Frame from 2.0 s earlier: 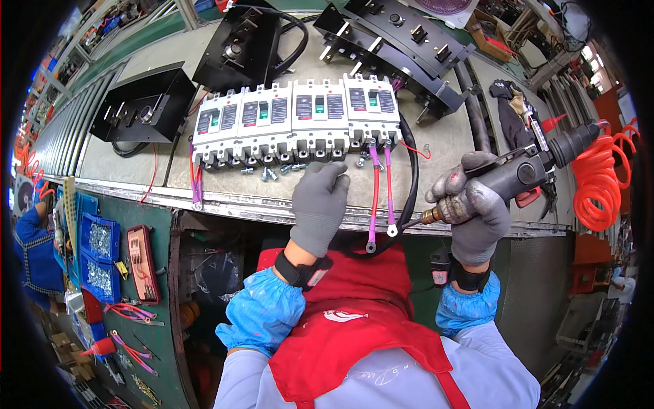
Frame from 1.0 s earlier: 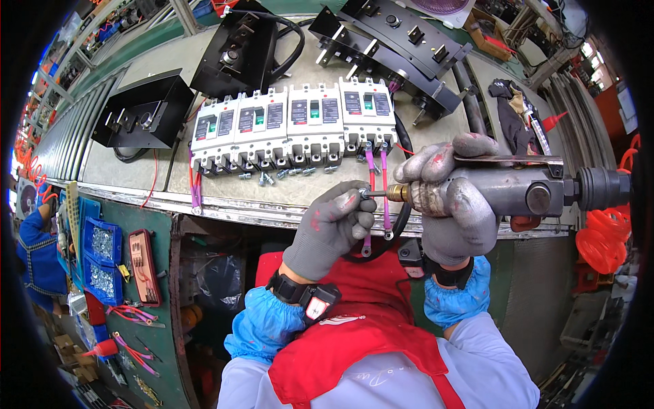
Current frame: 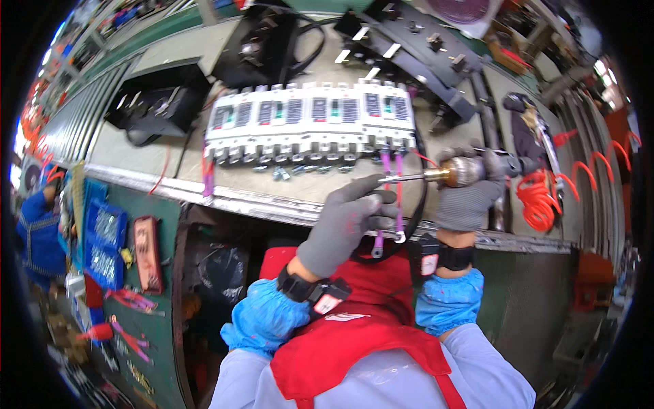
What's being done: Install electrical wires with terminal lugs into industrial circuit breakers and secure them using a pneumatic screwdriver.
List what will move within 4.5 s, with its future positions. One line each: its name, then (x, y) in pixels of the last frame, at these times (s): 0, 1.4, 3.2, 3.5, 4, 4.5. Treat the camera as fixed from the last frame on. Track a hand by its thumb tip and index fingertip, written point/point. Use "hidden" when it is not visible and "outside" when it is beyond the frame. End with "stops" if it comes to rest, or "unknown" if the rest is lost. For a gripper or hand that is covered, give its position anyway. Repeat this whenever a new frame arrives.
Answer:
pneumatic screwdriver: (480, 169) (479, 143) (508, 161) (510, 162) (509, 157) (502, 145)
long red wire with purple lugs: hidden hidden (367, 237) (376, 235) (384, 241) (385, 232)
small silver screw: (388, 179) hidden (436, 173) (437, 174) (416, 177) (406, 168)
left hand: (376, 200)/(385, 183) (112, 305)/(107, 297) (364, 210)/(361, 214) (373, 206)/(368, 209) (380, 203)/(380, 209) (378, 196)/(380, 201)
right hand: (490, 156)/(478, 150) (501, 142)/(490, 136) (516, 150)/(505, 143) (519, 150)/(508, 143) (525, 143)/(510, 127) (511, 129)/(496, 113)

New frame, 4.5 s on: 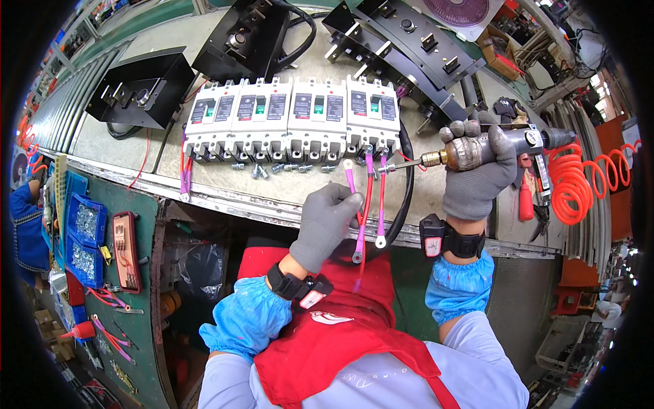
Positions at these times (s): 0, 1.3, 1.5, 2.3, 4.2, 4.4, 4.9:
pneumatic screwdriver: (488, 148) (490, 159) (488, 158) (485, 150) (381, 71) (384, 74) (400, 81)
long red wire with purple lugs: (363, 233) (344, 238) (346, 237) (347, 240) (369, 224) (376, 222) (388, 219)
small silver screw: (386, 169) (387, 179) (385, 180) (376, 171) (351, 146) hidden hidden
left hand: (357, 196)/(358, 202) (337, 294)/(344, 283) (331, 271)/(337, 257) (358, 208)/(352, 211) (366, 171)/(354, 179) (369, 173)/(363, 178) (373, 168)/(366, 172)
right hand: (499, 133)/(484, 116) (502, 145)/(487, 123) (500, 146)/(483, 123) (480, 138)/(464, 115) (351, 89)/(352, 71) (356, 96)/(355, 88) (376, 86)/(369, 71)

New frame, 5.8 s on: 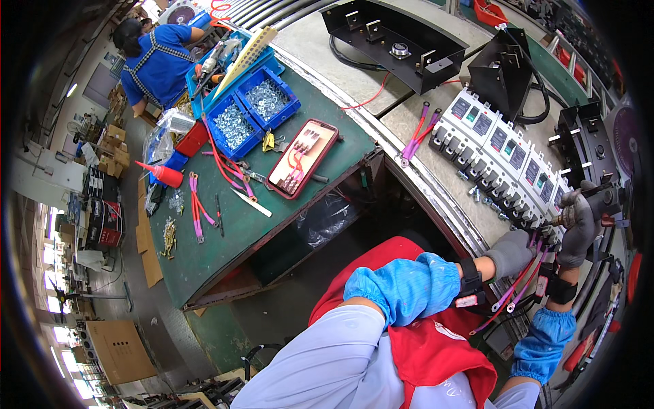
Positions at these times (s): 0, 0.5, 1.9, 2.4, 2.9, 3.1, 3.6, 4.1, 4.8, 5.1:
pneumatic screwdriver: (593, 204) (593, 205) (592, 199) (592, 198) (590, 202) (591, 195) (589, 208) (587, 207) (618, 266) (600, 286)
long red wire with purple lugs: (513, 293) (513, 294) (510, 283) (508, 283) (508, 282) (511, 279) (509, 288) (508, 292) (515, 281) (510, 285)
right hand: (579, 198)/(580, 182) (579, 198)/(581, 183) (570, 195)/(576, 186) (566, 195)/(572, 187) (567, 197)/(573, 186) (566, 202)/(568, 193) (575, 202)/(575, 186) (574, 200)/(573, 188) (608, 245)/(598, 243) (590, 280)/(584, 278)

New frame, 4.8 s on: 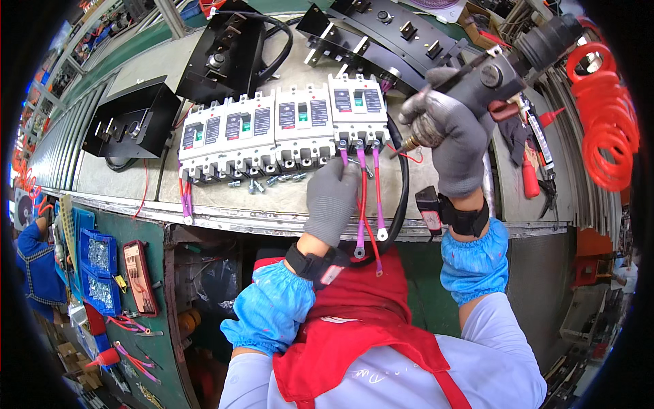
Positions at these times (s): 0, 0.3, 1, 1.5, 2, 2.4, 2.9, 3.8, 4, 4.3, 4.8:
pneumatic screwdriver: (472, 94) (474, 129) (442, 167) (466, 175) (507, 193) (502, 177) (433, 176) (448, 206) (444, 177) (453, 159) (458, 156)
long red wire with purple lugs: (364, 217) (363, 223) (364, 223) (396, 212) (389, 193) stops
short red wire with purple lugs: (183, 192) (183, 192) (183, 192) (183, 192) (183, 192) (183, 192) (183, 192) (183, 192) (183, 192) (183, 192) (188, 177)
small silver screw: (342, 144) (342, 144) (343, 142) (360, 136) hidden hidden hidden hidden hidden hidden hidden
small silver screw: hidden hidden hidden hidden hidden hidden (320, 240) (328, 233) (323, 210) (345, 185) (358, 183)
left hand: (356, 164)/(349, 173) (373, 163)/(344, 176) (373, 163)/(343, 174) (379, 158)/(354, 166) (371, 172)/(368, 164) (352, 190)/(352, 187) (306, 234)/(320, 220) (313, 229)/(337, 222) (306, 205)/(332, 195) (290, 184)/(343, 174) (183, 171)/(176, 171)
right hand: (431, 91)/(416, 101) (452, 137)/(444, 141) (427, 178)/(419, 177) (453, 186)/(442, 177) (494, 200)/(480, 167) (487, 176)/(466, 131) (414, 180)/(383, 128) (416, 214)/(391, 149) (447, 162)/(418, 141) (464, 140)/(446, 133) (471, 138)/(452, 133)

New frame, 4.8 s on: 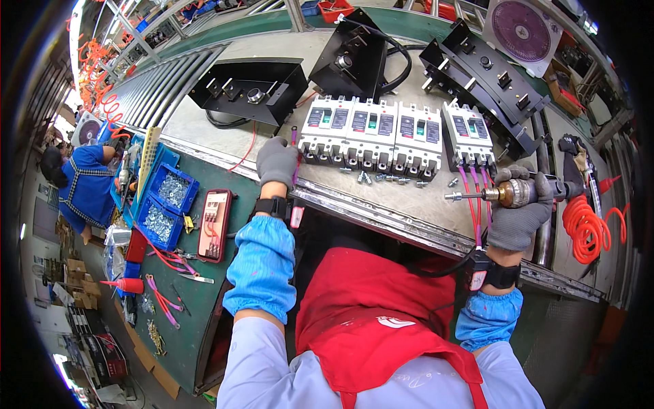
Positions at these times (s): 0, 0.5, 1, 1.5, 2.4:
pneumatic screwdriver: (531, 191) (531, 173) (524, 156) (521, 157) (490, 142)
short red wire with purple lugs: (293, 153) (357, 203) (416, 222) (416, 223) (421, 216)
small silver screw: (453, 196) (445, 186) (434, 173) (433, 175) (425, 169)
left hand: (293, 146)/(284, 145) (360, 202)/(359, 190) (421, 221)/(421, 210) (422, 220)/(422, 212) (427, 209)/(427, 208)
right hand: (543, 177)/(530, 172) (543, 160)/(529, 144) (523, 143)/(502, 140) (519, 139)/(493, 139) (459, 137)/(465, 123)

